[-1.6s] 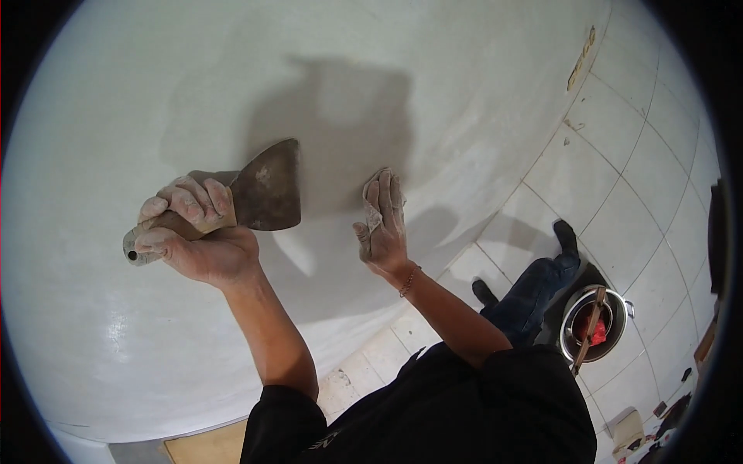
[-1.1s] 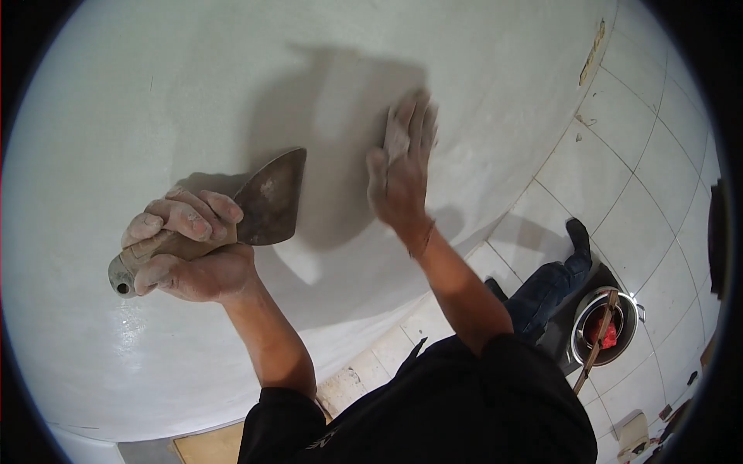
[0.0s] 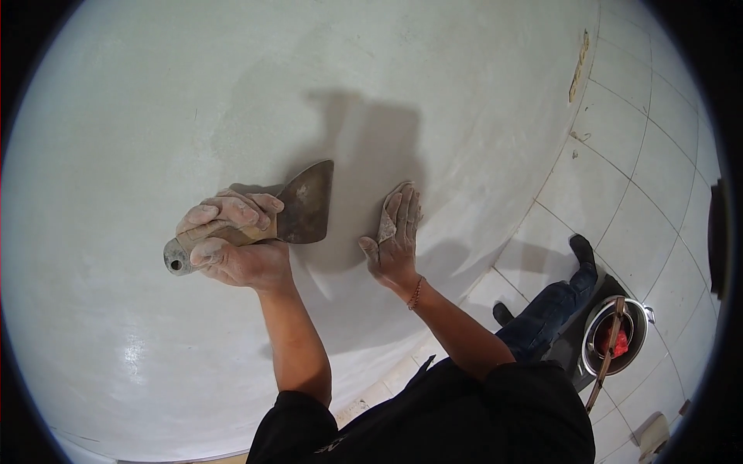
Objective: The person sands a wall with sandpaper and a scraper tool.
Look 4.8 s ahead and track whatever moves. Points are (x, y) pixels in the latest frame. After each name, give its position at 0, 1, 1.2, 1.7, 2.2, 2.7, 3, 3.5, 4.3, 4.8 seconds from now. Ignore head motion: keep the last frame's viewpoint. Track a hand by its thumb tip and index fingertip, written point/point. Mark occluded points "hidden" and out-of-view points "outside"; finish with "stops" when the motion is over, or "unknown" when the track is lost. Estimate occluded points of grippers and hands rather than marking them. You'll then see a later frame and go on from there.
left hand: (186, 261)/(209, 206) (193, 275)/(212, 209) (194, 273)/(213, 208) (196, 271)/(214, 210) (197, 272)/(215, 211) (195, 268)/(213, 211) (196, 272)/(215, 214) stops

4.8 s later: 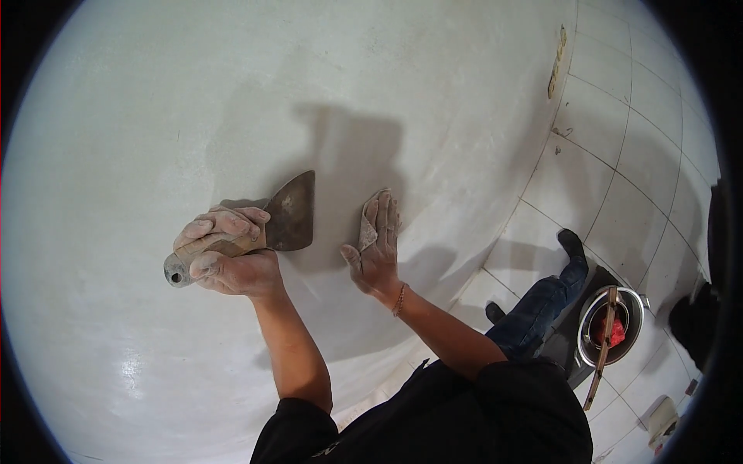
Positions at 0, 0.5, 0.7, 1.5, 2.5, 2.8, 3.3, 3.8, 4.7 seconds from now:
metal scraper with wooden handle: (255, 233) (255, 229) (255, 232) (240, 322) (248, 269) (249, 263) (257, 260) (257, 265) (256, 269)
folded dusty sandpaper: (373, 222) (368, 223) (374, 207) (379, 206) (386, 174) (380, 168) (378, 192) (374, 201) (368, 217)
left hand: (191, 275)/(205, 219) (195, 274)/(206, 217) (196, 272)/(208, 216) (217, 352)/(208, 322) (224, 290)/(213, 266) (220, 286)/(216, 256) (225, 282)/(223, 253) (230, 285)/(224, 257) (231, 289)/(225, 261)
right hand: (341, 249)/(373, 201) (337, 241)/(367, 194) (338, 234)/(373, 185) (349, 230)/(379, 186) (351, 211)/(387, 166) (342, 204)/(379, 159) (351, 215)/(384, 168) unknown

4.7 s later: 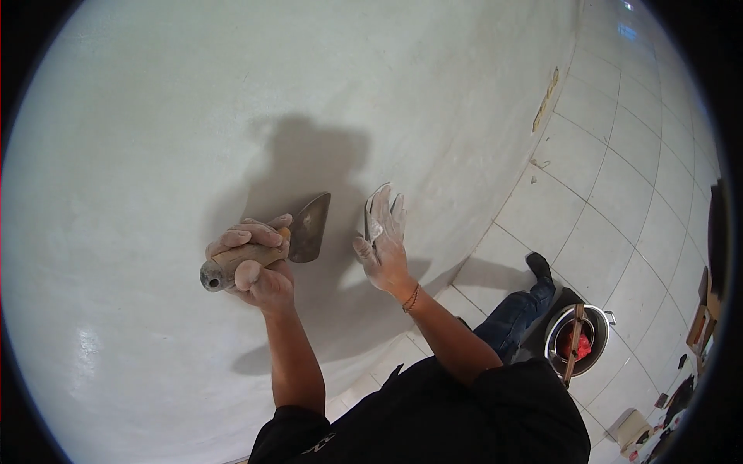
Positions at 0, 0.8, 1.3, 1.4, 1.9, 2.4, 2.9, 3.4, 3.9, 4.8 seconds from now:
metal scraper with wooden handle: (276, 244) (280, 246) (284, 244) (286, 243) (294, 232) (290, 245) (287, 255) (276, 248) (282, 245) (273, 247)
folded dusty sandpaper: (375, 213) (387, 196) (393, 192) (390, 196) (385, 203) (383, 209) (395, 172) (375, 204) (376, 197) (375, 189)
left hand: (247, 262)/(240, 233) (250, 271)/(244, 238) (255, 266)/(249, 234) (260, 267)/(254, 234) (265, 253)/(259, 222) (266, 276)/(258, 237) (258, 287)/(250, 249) (234, 303)/(241, 242) (239, 297)/(247, 240) (230, 305)/(235, 245)
right hand: (358, 227)/(381, 182) (359, 214)/(394, 174) (363, 197)/(406, 159) (358, 212)/(399, 173) (352, 219)/(395, 177) (351, 225)/(396, 186) (363, 194)/(404, 149) (346, 226)/(381, 176) (345, 224)/(382, 174) (359, 197)/(374, 155)

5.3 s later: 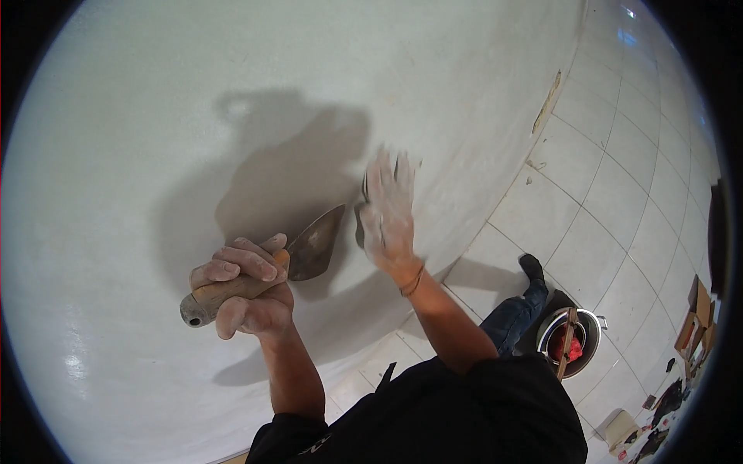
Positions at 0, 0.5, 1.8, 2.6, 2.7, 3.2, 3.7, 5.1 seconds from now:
metal scraper with wooden handle: (273, 267) (268, 266) (278, 270) (275, 271) (274, 273) (278, 290) (286, 279) (277, 279)
folded dusty sandpaper: (377, 186) (373, 186) (386, 127) (392, 138) (391, 136) (401, 121) (403, 84) (415, 121)
left hand: (226, 309)/(228, 264) (221, 306)/(221, 264) (231, 329)/(236, 269) (226, 312)/(228, 266) (227, 311)/(226, 271) (238, 357)/(237, 282) (243, 339)/(244, 273) (232, 339)/(236, 271)
right hand: (365, 212)/(372, 166) (351, 203)/(360, 154) (377, 130)/(377, 87) (378, 143)/(382, 105) (378, 143)/(382, 105) (382, 135)/(395, 97) (389, 85)/(399, 47) (394, 144)/(414, 109)

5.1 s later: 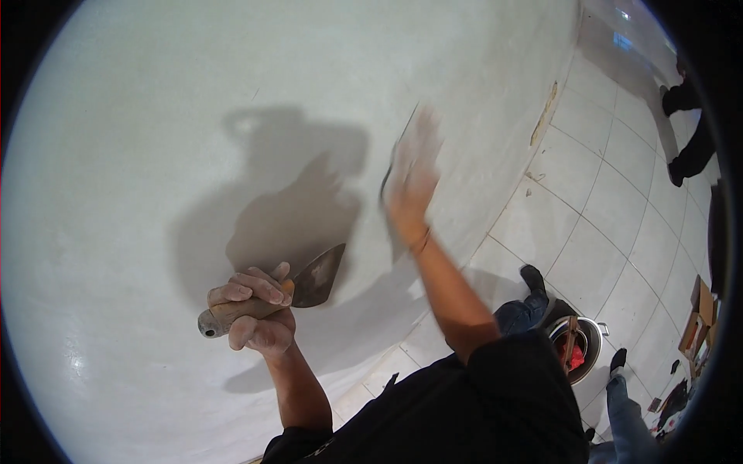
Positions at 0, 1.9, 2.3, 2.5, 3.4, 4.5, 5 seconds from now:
metal scraper with wooden handle: (281, 292) (179, 350) (187, 363) (188, 375) (199, 376) (201, 389) (201, 380)
folded dusty sandpaper: (409, 142) (268, 91) outside (196, 199) (242, 63) (103, 106) (129, 86)
left hand: (240, 347)/(243, 286) (160, 431)/(143, 376) (175, 441)/(153, 387) (175, 444)/(156, 394) (185, 443)/(167, 393) (189, 445)/(174, 398) (188, 435)/(176, 393)
right hand: (389, 164)/(407, 130) (276, 85)/(265, 29) (281, 41)/outside (237, 159)/(201, 113) (266, 49)/outside (136, 184)/(73, 131) (118, 153)/(92, 60)

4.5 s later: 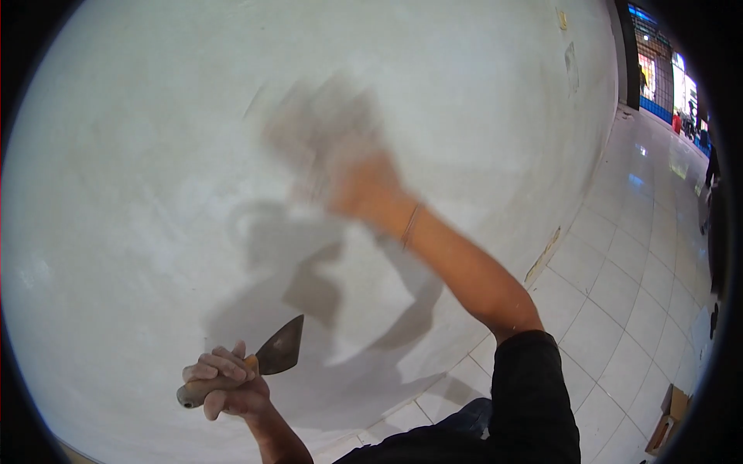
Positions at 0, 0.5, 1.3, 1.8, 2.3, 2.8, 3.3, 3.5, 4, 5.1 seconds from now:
metal scraper with wooden handle: (248, 365) (247, 360) (251, 361) (248, 366) (248, 359) (255, 357) (262, 357) (244, 358) (235, 357) (280, 348)
folded dusty sandpaper: (308, 125) (331, 130) (320, 249) (450, 212) (333, 247) (412, 142) (503, 110) (346, 248) (352, 227) (466, 165)
left hand: (206, 410)/(207, 365) (204, 401)/(208, 362) (204, 396)/(210, 359) (197, 402)/(205, 363) (197, 398)/(207, 359) (208, 401)/(211, 358) (214, 416)/(216, 361) (199, 415)/(198, 359) (190, 414)/(186, 364) (228, 408)/(230, 352)
right hand: (290, 192)/(279, 119) (287, 162)/(317, 86) (336, 234)/(362, 189) (421, 221)/(453, 196) (314, 281)/(314, 223) (375, 180)/(400, 122) (457, 114)/(478, 91) (305, 305)/(321, 241) (341, 268)/(329, 216) (428, 173)/(466, 146)

